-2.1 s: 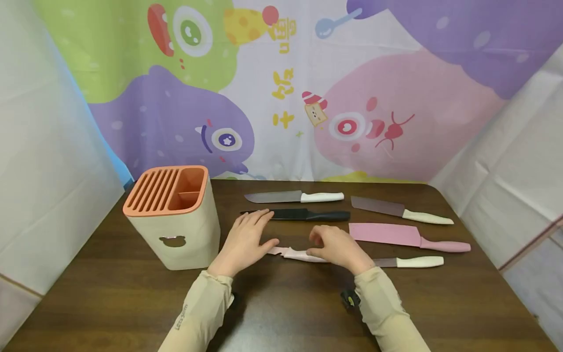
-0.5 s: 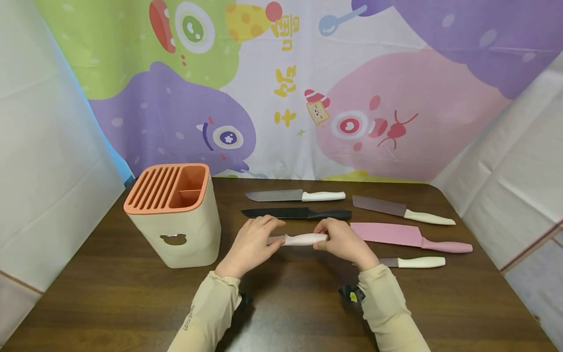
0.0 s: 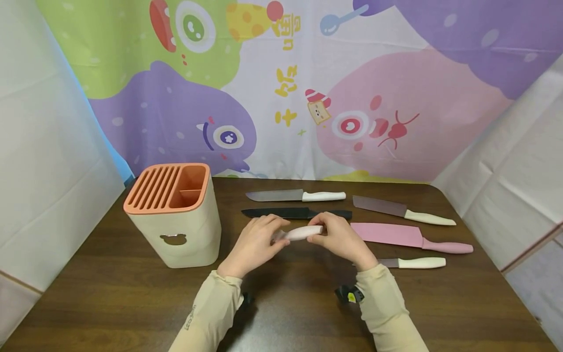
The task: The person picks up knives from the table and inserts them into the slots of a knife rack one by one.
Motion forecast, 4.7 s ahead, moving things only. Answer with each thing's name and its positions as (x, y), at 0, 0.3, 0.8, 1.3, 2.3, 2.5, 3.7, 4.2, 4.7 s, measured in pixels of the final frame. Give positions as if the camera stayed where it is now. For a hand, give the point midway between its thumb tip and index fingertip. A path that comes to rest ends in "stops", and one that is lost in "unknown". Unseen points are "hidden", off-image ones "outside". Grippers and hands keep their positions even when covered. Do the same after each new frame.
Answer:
small pale pink paring knife: (287, 236) (286, 233) (284, 228) (285, 224) (289, 228) (290, 229) (285, 235) (289, 238) (281, 234)
left hand: (287, 229) (287, 228) (285, 226) (285, 221) (290, 218) (290, 218) (286, 218) (288, 219) (283, 215)
right hand: (304, 229) (302, 225) (294, 219) (291, 214) (291, 207) stops

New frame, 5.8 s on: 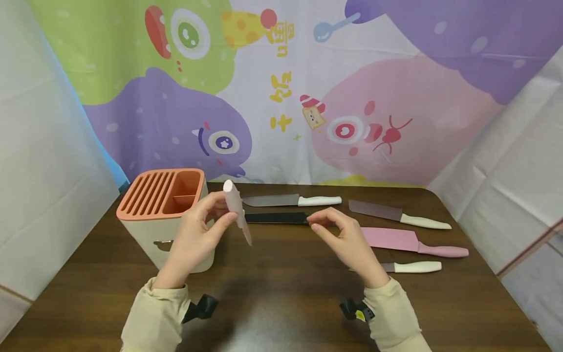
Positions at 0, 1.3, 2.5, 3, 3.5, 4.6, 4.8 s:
small pale pink paring knife: (240, 218) (201, 194) (165, 176) (149, 173) (127, 173) (92, 169) (94, 170)
left hand: (237, 206) (192, 184) (148, 166) (131, 164) (111, 165) (84, 162) (87, 163)
right hand: (305, 221) (371, 244) (400, 255) (411, 256) (419, 260) (424, 269) (425, 270)

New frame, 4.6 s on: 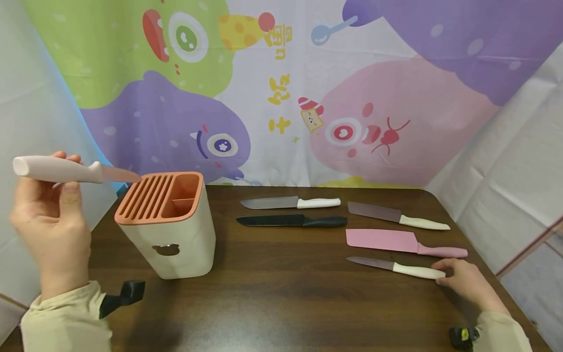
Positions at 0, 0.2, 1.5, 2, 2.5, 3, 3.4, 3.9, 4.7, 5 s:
small pale pink paring knife: (89, 173) (92, 174) (118, 181) (126, 183) (129, 183) stops
small cream-handled paring knife: (395, 267) (395, 266) (394, 265) (394, 266) (393, 265) (391, 263) (388, 260) (386, 257) (377, 253) (376, 250)
left hand: (81, 166) (84, 167) (112, 171) (121, 169) (127, 170) (128, 166) (132, 170) (125, 173) (135, 192) (139, 189)
right hand: (424, 270) (425, 271) (424, 269) (424, 268) (424, 267) (422, 266) (419, 262) (416, 254) (408, 247) (404, 242)

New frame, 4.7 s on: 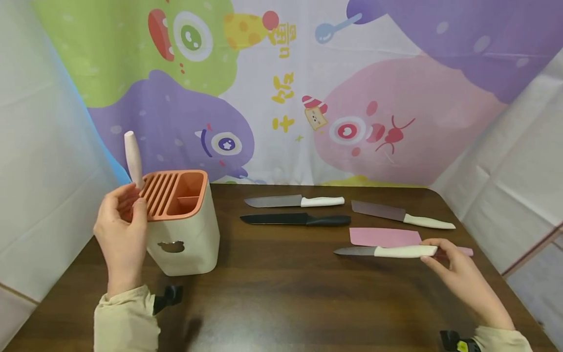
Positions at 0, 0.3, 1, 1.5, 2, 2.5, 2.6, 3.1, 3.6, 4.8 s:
small cream-handled paring knife: (381, 251) (380, 249) (364, 236) (348, 227) (336, 230) (327, 237) (324, 237) (312, 237) (303, 236) (292, 233)
left hand: (142, 190) (145, 187) (179, 184) (203, 190) (226, 197) (240, 198) (244, 199) (267, 204) (287, 210) (296, 223)
right hand: (412, 245) (409, 240) (382, 220) (359, 209) (341, 205) (324, 204) (320, 204) (305, 205) (298, 206) (295, 212)

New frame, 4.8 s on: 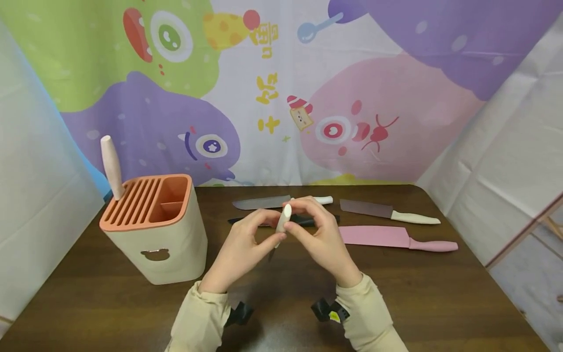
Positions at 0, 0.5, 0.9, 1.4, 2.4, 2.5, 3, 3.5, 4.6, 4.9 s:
small cream-handled paring knife: (279, 236) (278, 243) (276, 245) (268, 240) (237, 218) (233, 216) (208, 207) (203, 206) (177, 191) (147, 185)
left hand: (283, 225) (282, 227) (280, 226) (268, 220) (232, 204) (226, 202) (193, 193) (188, 192) (155, 178) (124, 173)
right hand: (281, 214) (280, 215) (285, 211) (294, 209) (322, 205) (322, 206) (328, 206) (327, 214) (380, 223) (388, 227)

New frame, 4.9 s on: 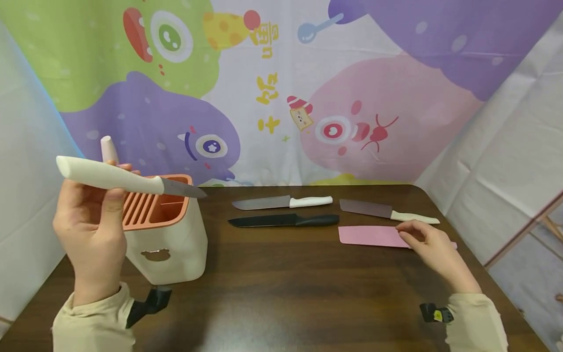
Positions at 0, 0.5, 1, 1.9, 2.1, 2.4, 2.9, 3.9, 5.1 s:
small cream-handled paring knife: (148, 185) (115, 183) (96, 186) (58, 192) (52, 193) (50, 195) (69, 197) (105, 202) (108, 201)
left hand: (125, 173) (90, 172) (69, 176) (28, 182) (25, 182) (25, 183) (46, 181) (95, 182) (103, 181)
right hand: (388, 227) (401, 231) (410, 232) (412, 243) (412, 243) (411, 244) (413, 247) (421, 252) (423, 257)

